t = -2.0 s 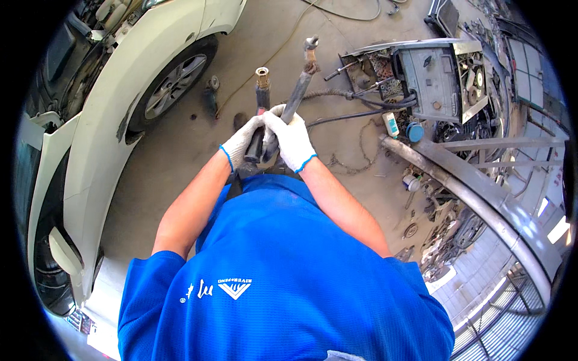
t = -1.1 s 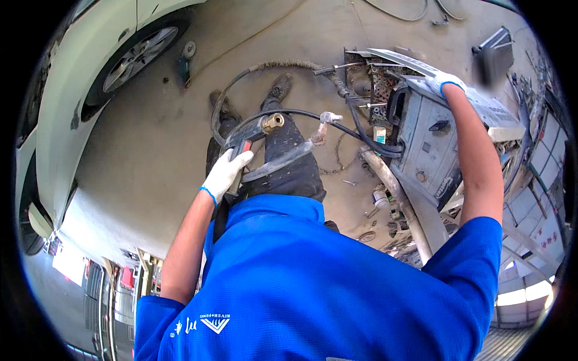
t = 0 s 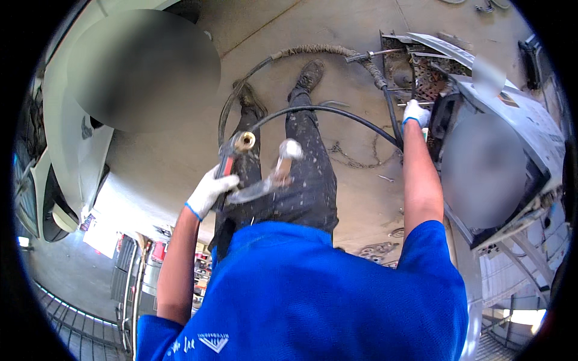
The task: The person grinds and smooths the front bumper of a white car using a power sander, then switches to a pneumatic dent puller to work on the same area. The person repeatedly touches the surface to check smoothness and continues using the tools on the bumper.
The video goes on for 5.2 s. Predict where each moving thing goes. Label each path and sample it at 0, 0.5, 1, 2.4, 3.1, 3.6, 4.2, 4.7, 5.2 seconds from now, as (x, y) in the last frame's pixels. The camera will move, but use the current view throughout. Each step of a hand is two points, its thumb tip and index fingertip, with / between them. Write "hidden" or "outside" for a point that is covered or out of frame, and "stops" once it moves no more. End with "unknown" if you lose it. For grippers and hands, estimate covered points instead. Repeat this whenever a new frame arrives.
spot welding gun with red trigger: (230, 155) (235, 157) (221, 161) (226, 171) (197, 199) (154, 238) (177, 265) (191, 271) (184, 261)
ground clamp on thick black cable: (280, 176) (282, 183) (268, 184) (292, 201) (248, 242) (173, 304) (245, 346) (275, 338) (256, 324)
chrome slide hammer with brass tip: (428, 103) (422, 109) (424, 127) (454, 175) (110, 278) hidden hidden hidden hidden
left hand: (236, 178)/(238, 171) (241, 174)/(240, 170) (223, 178)/(225, 173) (229, 195)/(230, 182) (204, 222)/(205, 211) (175, 258)/(174, 245) (200, 278)/(198, 267) (208, 279)/(207, 270) (205, 277)/(202, 264)
right hand: (412, 100)/(418, 109) (435, 100)/(431, 104) (413, 117)/(410, 124) (406, 152)/(399, 178) (77, 277)/(116, 287) unknown

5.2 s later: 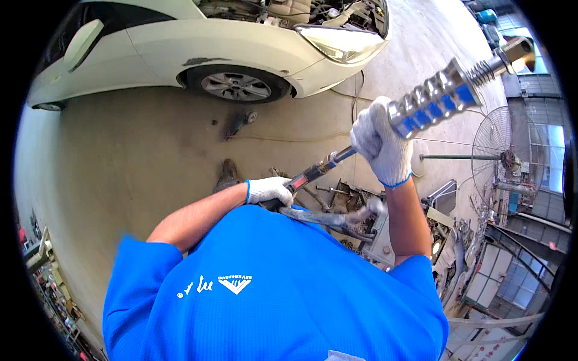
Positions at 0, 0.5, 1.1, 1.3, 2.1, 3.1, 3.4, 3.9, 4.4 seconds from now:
spot welding gun with red trigger: (302, 180) (305, 155) (271, 158) (267, 165) (190, 181) (187, 188) (186, 183) (193, 185) (194, 186)
ground clamp on thick black cable: (356, 217) (361, 186) (466, 156) (453, 111) (269, 45) (210, 76) (223, 69) (238, 69) (238, 68)
chrome slide hammer with brass tip: (414, 116) (353, 92) (338, 100) (352, 116) (211, 122) (194, 123) (199, 119) (210, 119) (210, 119)
left hand: (291, 207)/(292, 197) (303, 182)/(303, 171) (271, 184)/(268, 174) (270, 188)/(265, 180) (193, 184)/(191, 197) (186, 189)/(187, 200) (184, 184)/(184, 196) (192, 185)/(192, 197) (194, 187)/(195, 197)
right hand: (371, 101)/(377, 124) (405, 192)/(412, 138) (414, 150)/(422, 108) (398, 108)/(397, 87) (221, 60)/(230, 53) (194, 88)/(197, 85) (201, 83)/(206, 79) (213, 81)/(218, 78) (213, 81)/(217, 78)

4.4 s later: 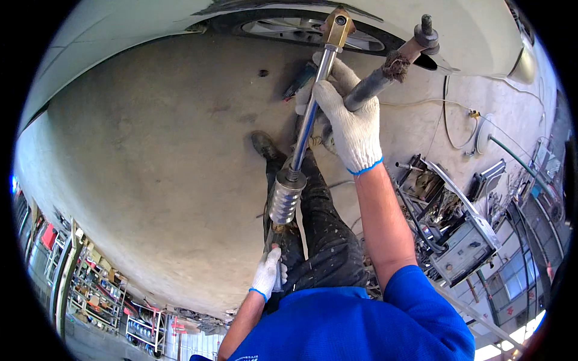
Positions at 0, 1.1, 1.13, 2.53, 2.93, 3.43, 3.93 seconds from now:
ground clamp on thick black cable: (399, 62) (399, 62) (400, 62) (482, 140) (448, 107) (445, 92) (449, 85)
chrome slide hammer with brass tip: (300, 152) (299, 152) (299, 152) (280, 151) (278, 145) (256, 139) (252, 139)
left hand: (278, 249)/(280, 259) (277, 249)/(280, 258) (277, 249)/(280, 257) (273, 249)/(277, 260) (271, 246)/(276, 259) (266, 246)/(272, 260) (266, 246)/(272, 260)
right hand: (320, 87)/(318, 62) (320, 86)/(318, 63) (321, 86)/(318, 63) (456, 113)/(463, 103) (469, 114)/(413, 82) (455, 92)/(439, 80) (446, 81)/(444, 75)

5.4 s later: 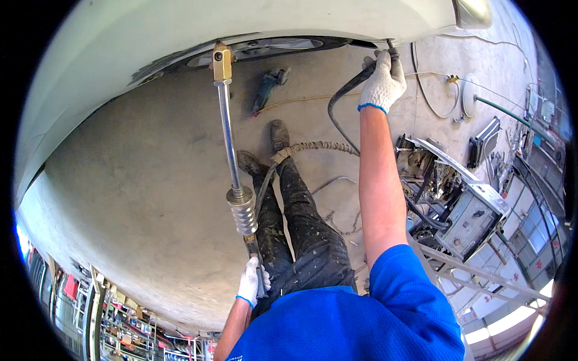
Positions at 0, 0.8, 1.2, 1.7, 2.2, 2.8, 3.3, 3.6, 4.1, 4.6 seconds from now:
ground clamp on thick black cable: (387, 57) (373, 59) stops
chrome slide hammer with brass tip: (233, 164) (242, 160) (250, 155) (248, 158) (244, 154) (236, 164) (239, 170) (238, 166) (243, 168) (242, 168)
left hand: (252, 256)/(262, 268) (259, 255)/(264, 266) (269, 258)/(272, 267) (269, 259)/(272, 269) (270, 260)/(270, 269) (270, 260)/(271, 268) (271, 260)/(271, 265) (272, 262)/(272, 266) stops
right hand: (384, 51)/(381, 50) (300, 130)/(302, 116) (214, 182)/(217, 180) (213, 177)/(219, 180) (211, 163)/(215, 167) (228, 50)/(202, 63) (195, 63)/(219, 65) (193, 62)/(205, 60) (201, 64)/(210, 66) (201, 64)/(212, 66)

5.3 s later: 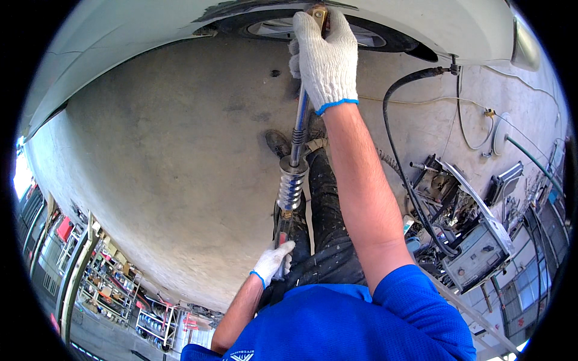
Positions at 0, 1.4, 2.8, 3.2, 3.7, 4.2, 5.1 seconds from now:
left hand: (292, 243)/(290, 252) (284, 235)/(287, 250) (286, 237)/(285, 246) (284, 236)/(285, 247) (285, 236)/(286, 248) (286, 237)/(286, 250) (282, 232)/(287, 251)
right hand: (298, 18)/(305, 26) (272, 155)/(273, 154) (273, 148)/(276, 154) (269, 147)/(272, 153) (272, 147)/(274, 153) stops

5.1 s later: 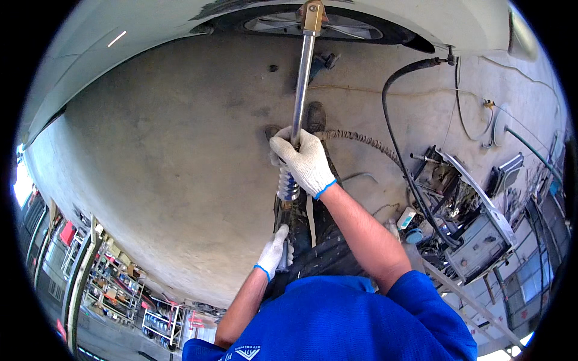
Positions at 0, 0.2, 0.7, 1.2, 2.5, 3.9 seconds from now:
spot welding gun with red trigger: (284, 221) (286, 221) (287, 221) (281, 221) (270, 225) (304, 225)
chrome slide hammer with brass tip: (297, 129) (298, 128) (301, 126) (297, 120) (312, 144) (419, 192)
left hand: (284, 226)/(290, 245) (286, 227)/(291, 243) (291, 230)/(292, 238) (292, 232)/(289, 243) (281, 245)/(275, 245) (302, 258)/(294, 242)
right hand: (274, 142)/(276, 146) (275, 137)/(276, 139) (277, 139)/(278, 140) (276, 116)/(277, 117) (345, 59)/(338, 63) (481, 175)/(462, 181)

